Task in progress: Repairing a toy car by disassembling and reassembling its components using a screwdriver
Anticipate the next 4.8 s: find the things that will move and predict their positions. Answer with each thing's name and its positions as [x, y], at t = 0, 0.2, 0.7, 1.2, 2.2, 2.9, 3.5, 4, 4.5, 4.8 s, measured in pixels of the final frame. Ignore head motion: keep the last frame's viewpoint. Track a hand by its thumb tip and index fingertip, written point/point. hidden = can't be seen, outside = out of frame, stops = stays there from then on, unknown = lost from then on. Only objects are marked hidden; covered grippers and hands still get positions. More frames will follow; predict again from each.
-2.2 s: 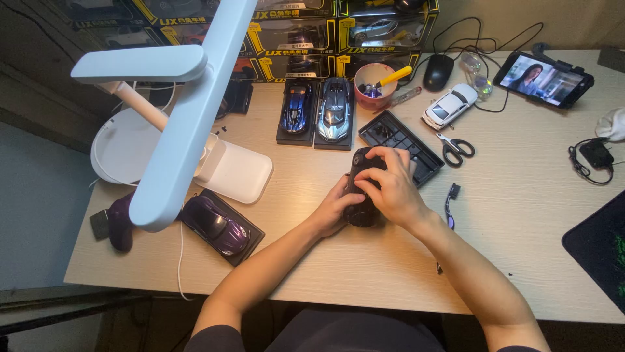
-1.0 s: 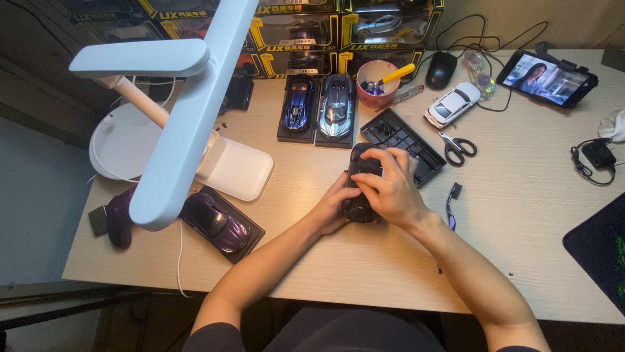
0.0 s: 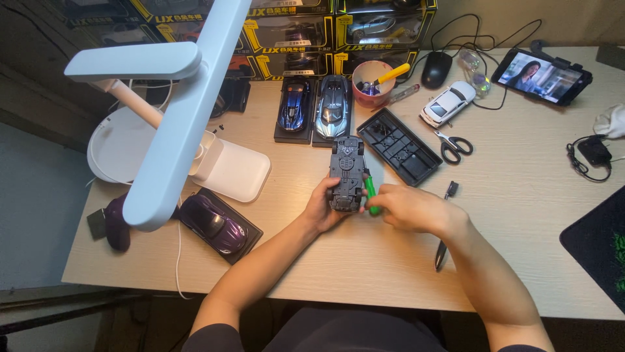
black toy car: [347, 174] [345, 175] [350, 178] [362, 187] [362, 187] [361, 186] [362, 188] [365, 191] stops
green screwdriver: [371, 193] [369, 191] [401, 172] [380, 163] [381, 163] [380, 163] [381, 167] [387, 175] stops
left hand: [342, 179]/[349, 166] [340, 178]/[349, 167] [343, 180]/[352, 169] [357, 188]/[363, 183] [358, 188]/[364, 181] [358, 188]/[363, 182] [359, 189]/[362, 184] [364, 197]/[369, 189] stops
right hand: [385, 215]/[372, 212] [384, 206]/[377, 208] [407, 174]/[405, 160] [388, 161]/[387, 147] [391, 159]/[389, 147] [387, 159]/[383, 147] [385, 163]/[388, 157] [401, 161]/[416, 172] [385, 174]/[421, 180] [393, 168]/[415, 178]

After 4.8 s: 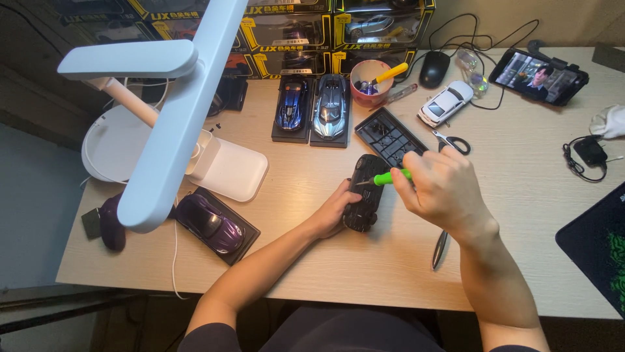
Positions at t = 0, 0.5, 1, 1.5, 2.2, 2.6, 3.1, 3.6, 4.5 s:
right hand: [393, 168]/[414, 179] [377, 179]/[408, 183] [390, 169]/[403, 168] [393, 184]/[411, 176] [387, 179]/[423, 177] [381, 185]/[414, 181] [387, 180]/[408, 173] [385, 183]/[418, 184] [394, 177]/[408, 169]

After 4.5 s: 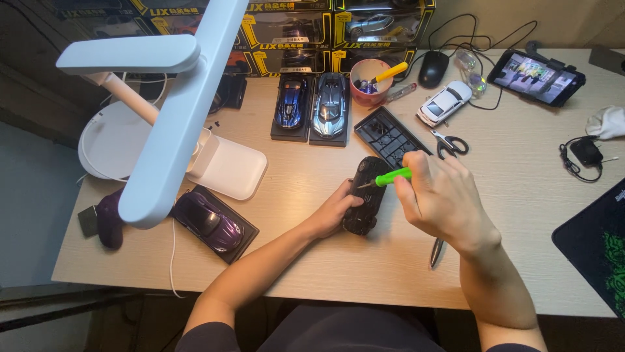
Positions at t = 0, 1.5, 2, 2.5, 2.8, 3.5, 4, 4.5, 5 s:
right hand: [394, 176]/[408, 168] [391, 178]/[406, 171] [389, 175]/[414, 178] [378, 186]/[410, 180] [382, 178]/[410, 180] [381, 185]/[397, 170] [382, 182]/[395, 159] [374, 191]/[412, 189] [391, 192]/[398, 177]

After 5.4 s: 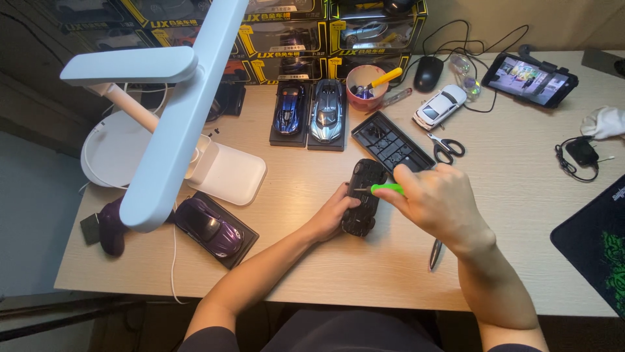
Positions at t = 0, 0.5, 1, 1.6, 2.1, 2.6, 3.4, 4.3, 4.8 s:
black toy car: [362, 198] [363, 198] [363, 198] [364, 199] [362, 197] [362, 197] [362, 196] [332, 178] [334, 179]
green screwdriver: [382, 189] [382, 187] [379, 191] [379, 191] [377, 192] [382, 189] [380, 194] [447, 180] [375, 199]
left hand: [359, 204]/[364, 194] [360, 204]/[365, 196] [361, 205]/[365, 196] [358, 203]/[361, 194] [362, 203]/[364, 194] [363, 203]/[364, 194] [362, 203]/[363, 191] [312, 169]/[350, 169] [315, 169]/[347, 172]
right hand: [376, 190]/[407, 188] [382, 185]/[406, 181] [383, 199]/[395, 185] [385, 200]/[390, 195] [381, 199]/[388, 189] [380, 189]/[403, 185] [387, 203]/[395, 192] [459, 194]/[459, 176] [380, 212]/[382, 199]

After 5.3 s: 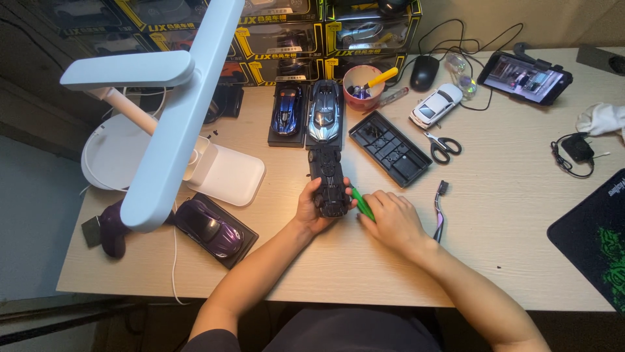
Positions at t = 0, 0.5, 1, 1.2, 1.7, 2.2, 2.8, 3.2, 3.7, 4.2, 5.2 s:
black plastic display base: [390, 149] [390, 149] [390, 149] [390, 149] [390, 149] [390, 149] [390, 149] [390, 149] [390, 149] [387, 146] [352, 170]
small black mounting clips and screws: [372, 131] [372, 131] [372, 131] [372, 131] [370, 128] [370, 124] [469, 163] [460, 162] [457, 166] [452, 172] [452, 172]
left hand: [319, 177]/[345, 176] [321, 188]/[341, 180] [321, 184]/[341, 177] [323, 184]/[342, 178] [324, 184]/[342, 177] [325, 183]/[344, 177] [327, 183]/[339, 172] [327, 183]/[340, 168] [323, 183]/[343, 178] [325, 184]/[345, 179] [316, 163]/[345, 162]
right hand: [362, 216]/[365, 199] [363, 220]/[364, 198] [427, 159]/[426, 152] [408, 156]/[403, 145] [369, 136]/[368, 120] [372, 126]/[371, 121] [472, 170]/[470, 166] [463, 168]/[462, 162] [408, 161]/[416, 143] [383, 174]/[391, 146] [355, 187]/[344, 152]

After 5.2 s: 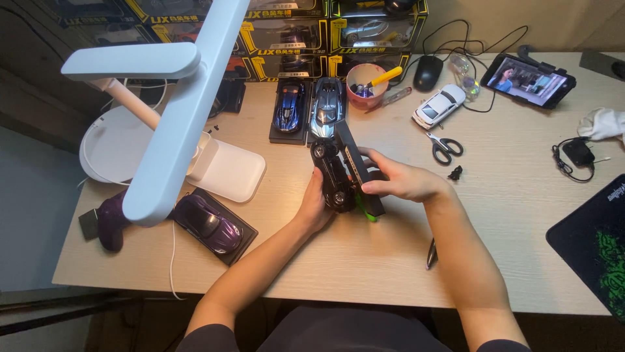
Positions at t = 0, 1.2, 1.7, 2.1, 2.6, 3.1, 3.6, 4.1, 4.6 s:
black toy car: [331, 176] [332, 179] [316, 173] [318, 174] [321, 171] [321, 173] [323, 175] stops
black plastic display base: [358, 168] [346, 173] [335, 175] [346, 181] [349, 181] [345, 181] [348, 185] stops
small screw with black washer: hidden hidden hidden hidden [454, 169] [471, 137] [358, 173] [355, 176] [351, 176]
left hand: [319, 160]/[348, 160] [333, 174]/[331, 160] [331, 182]/[345, 164] [331, 188]/[350, 171] [329, 189]/[360, 178] [328, 190]/[361, 178] [333, 191]/[352, 175] [338, 196]/[352, 180] [333, 194]/[356, 180]
right hand: [358, 185]/[348, 150] [348, 200]/[343, 156] [326, 202]/[341, 160] [379, 175]/[377, 148] [451, 166]/[458, 168] [471, 140]/[474, 135] [363, 176]/[356, 171] [362, 179]/[356, 171] [355, 176]/[355, 172]

